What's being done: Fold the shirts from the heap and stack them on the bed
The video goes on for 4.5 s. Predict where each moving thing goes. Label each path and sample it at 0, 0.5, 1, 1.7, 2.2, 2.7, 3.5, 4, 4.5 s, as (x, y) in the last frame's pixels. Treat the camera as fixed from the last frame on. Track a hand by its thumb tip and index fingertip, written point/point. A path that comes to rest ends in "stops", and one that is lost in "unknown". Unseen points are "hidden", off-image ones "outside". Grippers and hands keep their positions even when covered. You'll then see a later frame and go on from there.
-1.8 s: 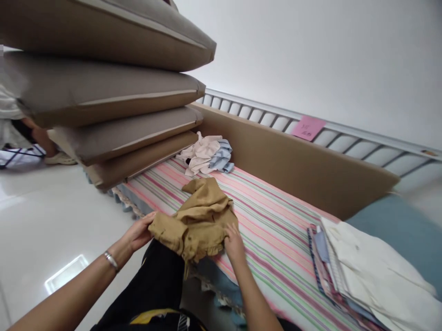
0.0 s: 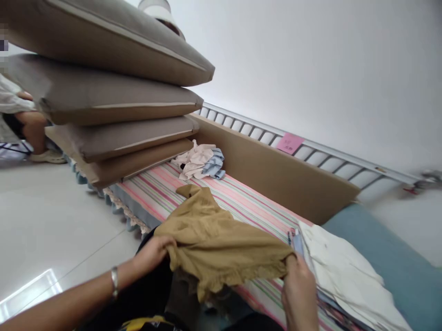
mustard ruffled blouse: (215, 244) (244, 201) (205, 243) (206, 227) (239, 180) (253, 163) (228, 219) (244, 222) (256, 215)
left hand: (165, 248)/(176, 246) (187, 156)/(188, 157) (177, 207)/(175, 204) (159, 185)/(159, 189) (210, 135)/(210, 138) (205, 134)/(207, 136) (177, 202)/(177, 203) (171, 167)/(173, 170) (187, 123)/(185, 123)
right hand: (285, 249)/(275, 245) (336, 210)/(328, 213) unknown

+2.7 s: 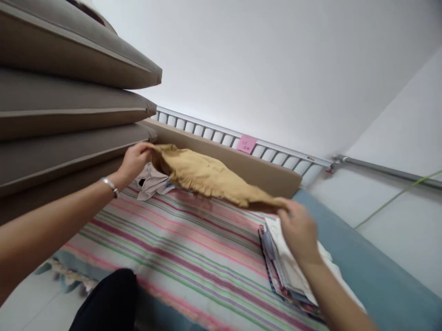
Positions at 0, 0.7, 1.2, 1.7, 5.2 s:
mustard ruffled blouse: (211, 178) (197, 244) (203, 270) (208, 281) (183, 253)
left hand: (152, 150)/(155, 151) (130, 239)/(132, 240) (83, 215)/(91, 217) (99, 144)/(102, 144) (167, 275)/(170, 257)
right hand: (280, 207)/(272, 200) (243, 310)/(237, 300) outside/(317, 319) (365, 261)/(360, 238) (202, 197)/(204, 188)

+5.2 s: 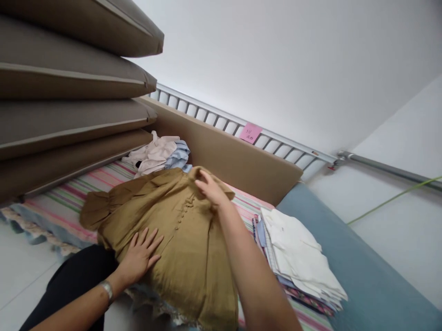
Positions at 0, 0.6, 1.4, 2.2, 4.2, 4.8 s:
mustard ruffled blouse: (176, 234) (172, 235) (171, 243) (172, 244) (164, 233) (174, 225)
left hand: (159, 253)/(164, 237) (162, 257)/(166, 240) (169, 290)/(159, 296) (156, 301)/(162, 291) (187, 312)/(194, 287) (178, 207)/(178, 201)
right hand: (199, 180)/(202, 173) (231, 299)/(231, 297) (232, 308)/(232, 309) (231, 308)/(230, 313) (201, 297)/(198, 305) (194, 247)/(189, 242)

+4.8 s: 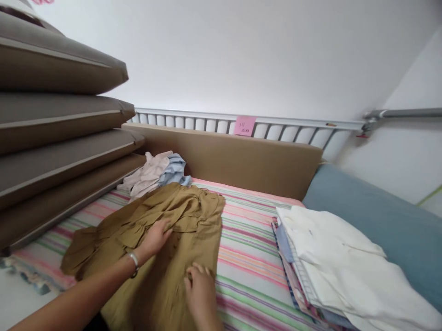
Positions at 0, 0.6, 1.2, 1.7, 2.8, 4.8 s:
mustard ruffled blouse: (166, 253) (170, 242) (177, 215) (173, 219) (167, 253) (167, 247)
left hand: (170, 229)/(171, 221) (182, 203)/(181, 203) (227, 202)/(225, 199) (228, 199)/(226, 198) (140, 225)/(144, 225) (173, 277)/(177, 270)

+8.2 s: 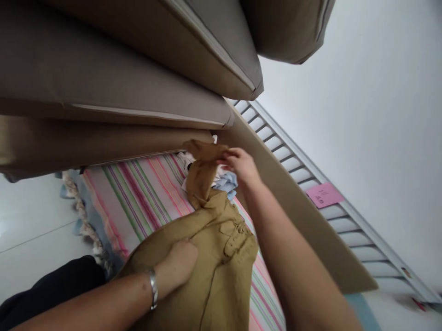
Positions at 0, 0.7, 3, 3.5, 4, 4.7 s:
mustard ruffled blouse: (204, 262) (209, 289) (210, 258) (208, 261) (204, 277) (215, 315)
right hand: (223, 157)/(222, 153) (324, 177)/(330, 171) (224, 203)/(221, 200) (224, 199)/(224, 197) (206, 239)/(205, 232) outside

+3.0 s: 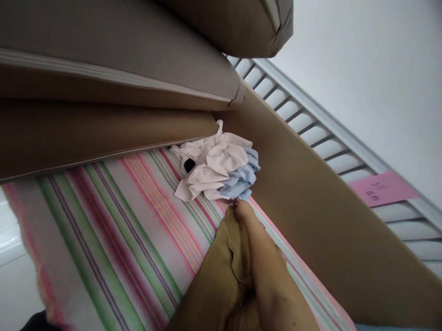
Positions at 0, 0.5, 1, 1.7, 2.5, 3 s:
mustard ruffled blouse: (221, 285) (218, 288) outside outside outside outside
right hand: (236, 208)/(232, 204) (236, 202)/(236, 199) (209, 279)/(208, 262) outside outside unknown

